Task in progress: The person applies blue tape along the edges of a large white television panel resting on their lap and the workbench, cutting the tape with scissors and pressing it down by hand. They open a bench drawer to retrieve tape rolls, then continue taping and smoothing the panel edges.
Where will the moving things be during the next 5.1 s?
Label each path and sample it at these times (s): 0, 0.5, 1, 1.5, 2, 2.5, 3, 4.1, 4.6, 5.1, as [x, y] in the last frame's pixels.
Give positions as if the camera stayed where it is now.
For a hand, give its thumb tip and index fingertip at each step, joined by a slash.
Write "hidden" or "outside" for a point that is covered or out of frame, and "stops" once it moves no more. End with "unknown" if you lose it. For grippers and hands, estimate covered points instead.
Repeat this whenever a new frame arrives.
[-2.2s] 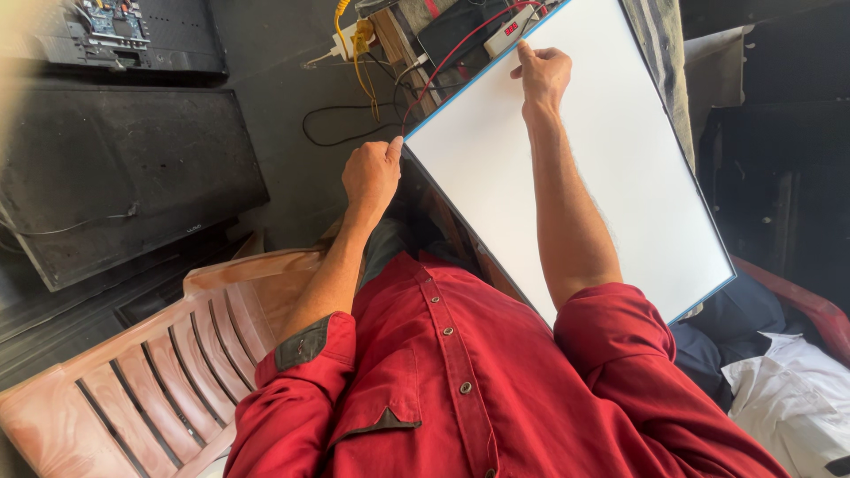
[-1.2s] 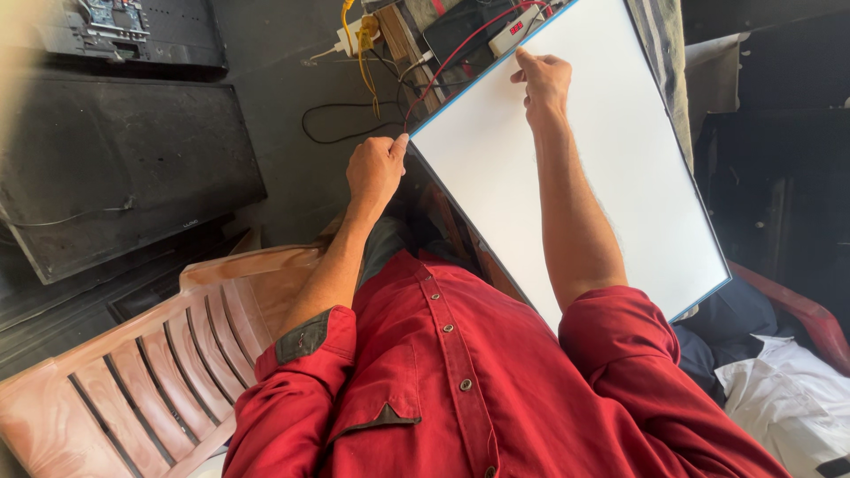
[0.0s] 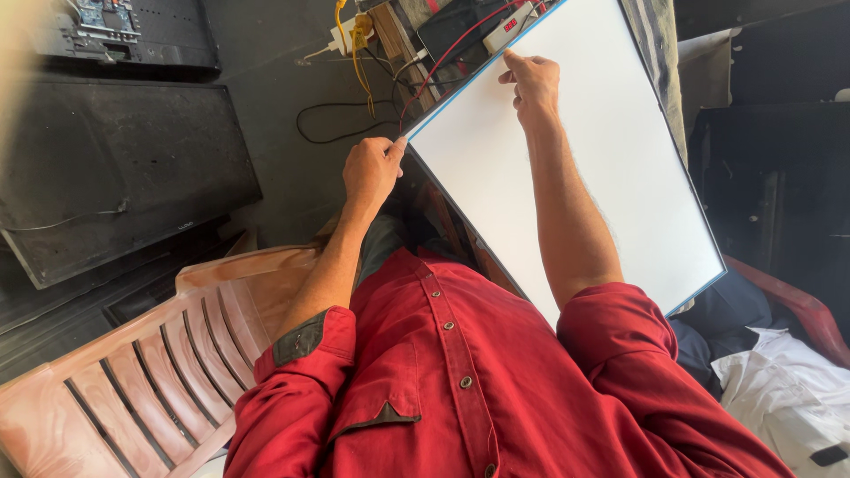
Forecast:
grey-sided roll of thin blue tape: hidden [418, 172] [476, 161] [413, 197] [389, 195] [402, 162] [394, 138] stops
left hand: [404, 137]/[397, 165] [439, 144]/[431, 165] [500, 125]/[495, 144] [430, 158]/[431, 173] [404, 155]/[405, 167] [420, 122]/[416, 141] [421, 95]/[416, 112] [421, 87]/[418, 108] [412, 88]/[408, 106] [413, 85]/[409, 111]
right hand: [508, 53]/[507, 66] [520, 48]/[517, 61] [524, 46]/[518, 61] [506, 55]/[507, 68] [502, 56]/[505, 70] [528, 39]/[530, 51] [535, 30]/[535, 43] [512, 41]/[510, 55] stops

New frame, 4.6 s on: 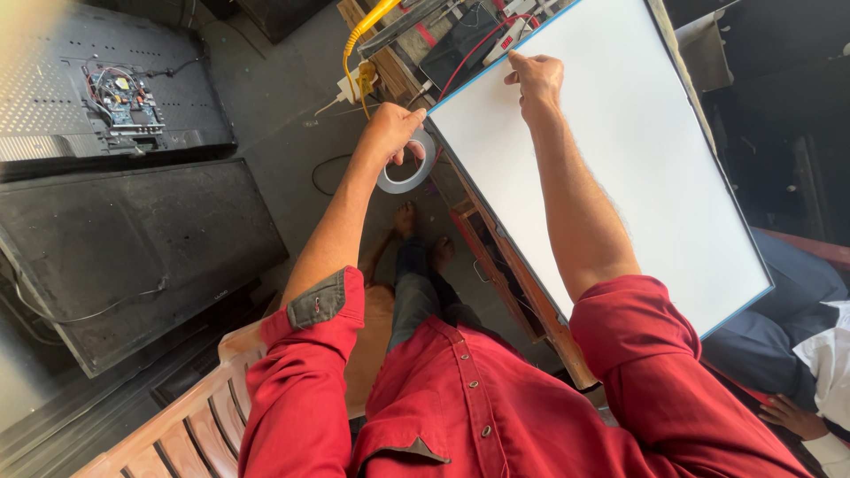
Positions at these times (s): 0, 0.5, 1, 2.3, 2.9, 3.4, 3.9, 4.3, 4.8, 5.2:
grey-sided roll of thin blue tape: [404, 161] [410, 159] [411, 157] [440, 129] [471, 93] [504, 50] [524, 17] [522, 31] [409, 183] [414, 175]
left hand: [423, 109]/[422, 129] [425, 106]/[424, 132] [426, 105]/[427, 131] [467, 72]/[468, 94] [504, 27]/[504, 55] outside/[540, 14] outside outside/[541, 1] [418, 134]/[423, 146] [416, 125]/[420, 146]
right hand: [510, 52]/[511, 65] [508, 50]/[510, 65] [495, 58]/[499, 74] [501, 59]/[499, 78] [512, 53]/[503, 77] [511, 59]/[502, 76] [507, 62]/[497, 78] [506, 61]/[494, 79] [505, 57]/[493, 80] [497, 64]/[496, 82]

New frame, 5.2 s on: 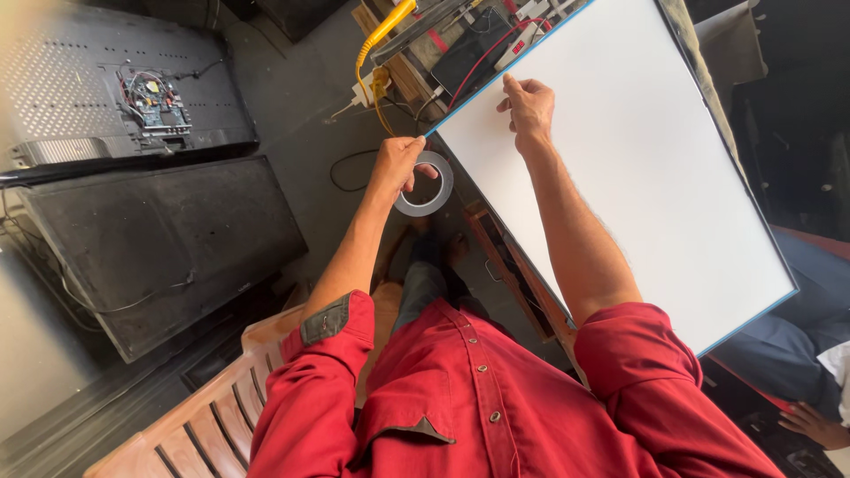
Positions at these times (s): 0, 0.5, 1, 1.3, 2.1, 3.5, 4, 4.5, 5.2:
grey-sided roll of thin blue tape: [421, 183] [426, 183] [428, 180] [429, 181] [432, 182] [434, 181] [432, 182] [431, 183] [420, 201]
left hand: [424, 135]/[428, 155] [425, 138]/[436, 143] [423, 135]/[433, 140] [424, 135]/[434, 139] [426, 134]/[437, 139] [427, 135]/[437, 139] [427, 137]/[437, 144] [424, 138]/[435, 148] [413, 155]/[423, 159]
right hand: [506, 74]/[505, 92] [502, 78]/[505, 93] [496, 84]/[503, 94] [490, 86]/[499, 95] [489, 93]/[497, 98] [449, 124]/[459, 130] [442, 130]/[454, 135] [437, 133]/[449, 138] [467, 119]/[476, 126]

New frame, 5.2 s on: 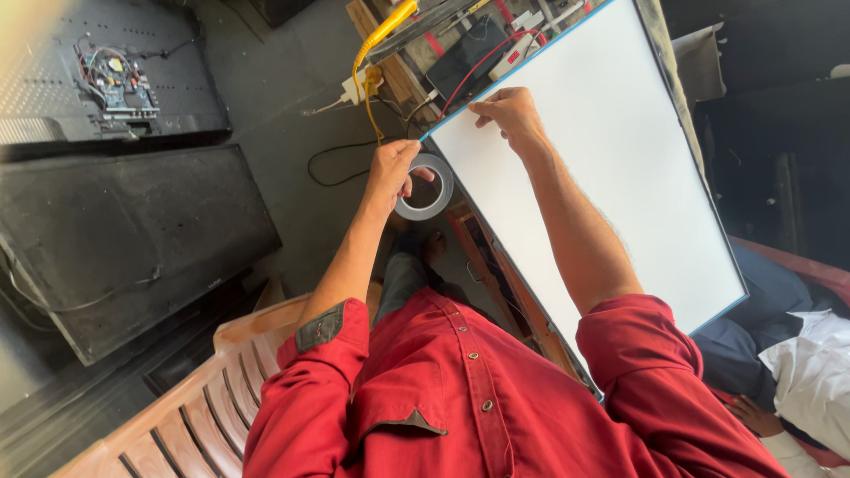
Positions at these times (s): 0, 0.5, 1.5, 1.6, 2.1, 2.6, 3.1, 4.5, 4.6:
grey-sided roll of thin blue tape: [422, 187] [401, 199] [373, 211] [379, 207] [403, 197] [402, 195] [393, 189] [391, 183] [403, 186]
left hand: [417, 139]/[426, 144] [396, 154]/[405, 158] [368, 164]/[377, 171] [374, 163]/[382, 171] [395, 152]/[404, 161] [403, 155]/[407, 162] [405, 156]/[406, 158] [406, 160]/[406, 161] [421, 166]/[421, 165]
right hand: [473, 105]/[481, 112] [497, 82]/[504, 91] [566, 18]/[571, 26] [588, 2]/[594, 10] [463, 136]/[450, 121] [446, 145]/[432, 136] [421, 149]/[418, 143] [434, 159]/[428, 151] [453, 157]/[447, 152]

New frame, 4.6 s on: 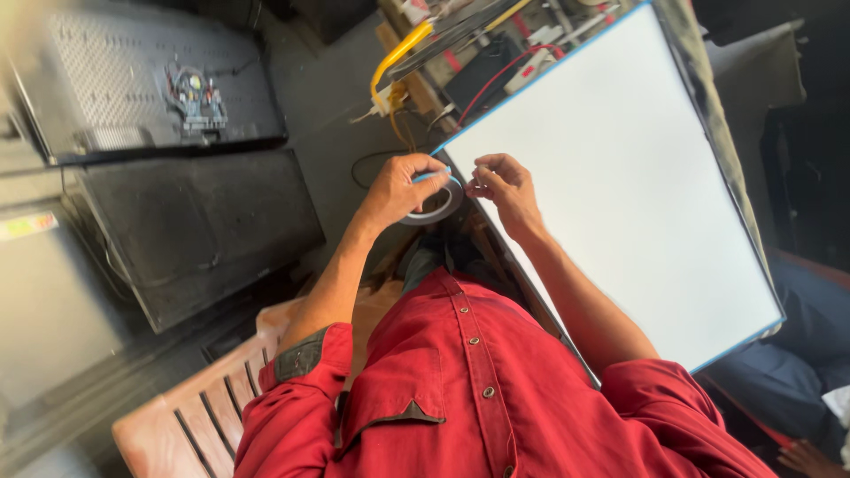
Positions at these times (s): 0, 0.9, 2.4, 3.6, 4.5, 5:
grey-sided roll of thin blue tape: [430, 195] [567, 173] [625, 106] hidden hidden hidden
left hand: [446, 178]/[448, 176] [574, 138]/[580, 143] [630, 50]/[647, 33] [647, 24]/[647, 33] [640, 17]/[637, 16] [643, 6]/[649, 1]
right hand: [480, 170]/[475, 164] [569, 177]/[582, 171] [632, 63]/[638, 68] [652, 33]/[672, 44] [639, 46]/[646, 54] [640, 43]/[642, 52]

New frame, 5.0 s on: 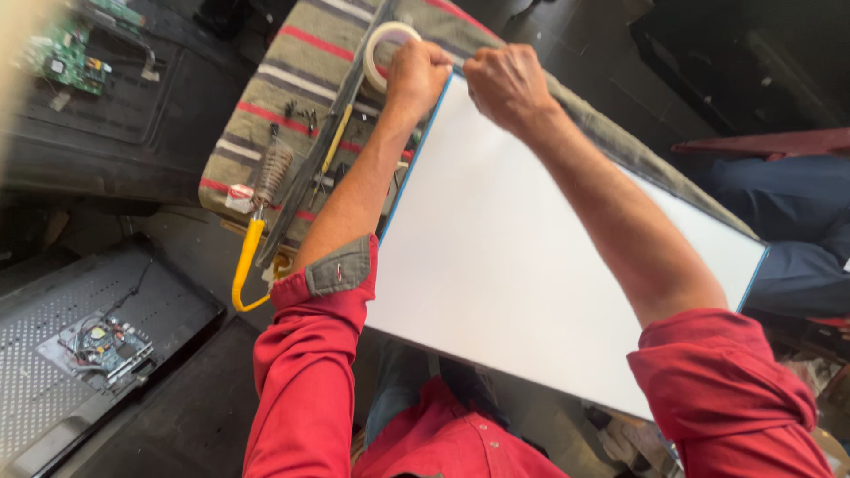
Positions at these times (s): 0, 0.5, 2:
left hand: [459, 53]/[461, 45] [459, 56]/[459, 52] [470, 68]/[472, 45]

